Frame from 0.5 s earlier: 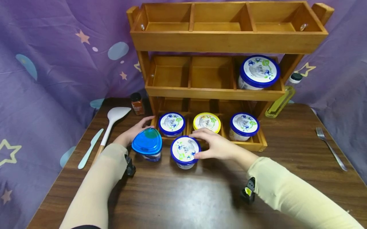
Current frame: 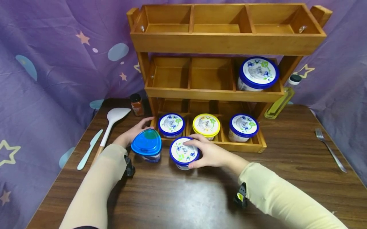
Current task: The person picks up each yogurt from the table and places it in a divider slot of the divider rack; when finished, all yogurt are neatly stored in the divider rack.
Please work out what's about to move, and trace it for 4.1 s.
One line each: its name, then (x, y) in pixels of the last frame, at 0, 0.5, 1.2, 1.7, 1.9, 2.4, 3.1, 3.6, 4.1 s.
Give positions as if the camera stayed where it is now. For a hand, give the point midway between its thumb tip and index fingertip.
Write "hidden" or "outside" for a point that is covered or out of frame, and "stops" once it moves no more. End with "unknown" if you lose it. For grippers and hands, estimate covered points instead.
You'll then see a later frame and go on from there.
round yogurt tub with blue-rimmed white lid: (185, 153) (184, 154) (185, 150) (192, 135) (195, 126) (208, 93) (217, 74) (213, 76) (208, 73)
right hand: (191, 154) (190, 156) (191, 152) (198, 138) (201, 129) (215, 99) (222, 84) (217, 86) (212, 83)

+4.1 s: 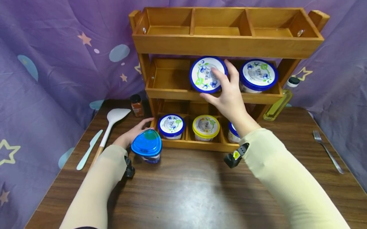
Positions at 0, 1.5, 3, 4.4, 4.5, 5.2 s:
right hand: (212, 84) (217, 85) (167, 137) (160, 146) (160, 147) (154, 152)

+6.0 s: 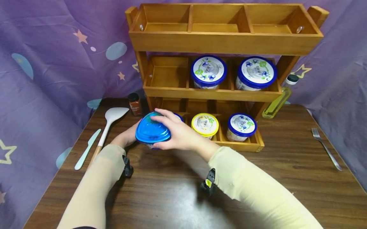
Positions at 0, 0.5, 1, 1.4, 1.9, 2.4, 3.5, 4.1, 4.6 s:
yogurt tub with triangular blue lid: (154, 130) (158, 108) (160, 79) (163, 71) (160, 73) (161, 71) stops
right hand: (158, 131) (164, 110) (168, 86) (170, 79) (167, 81) (167, 78) (167, 70) (173, 77) (176, 96)

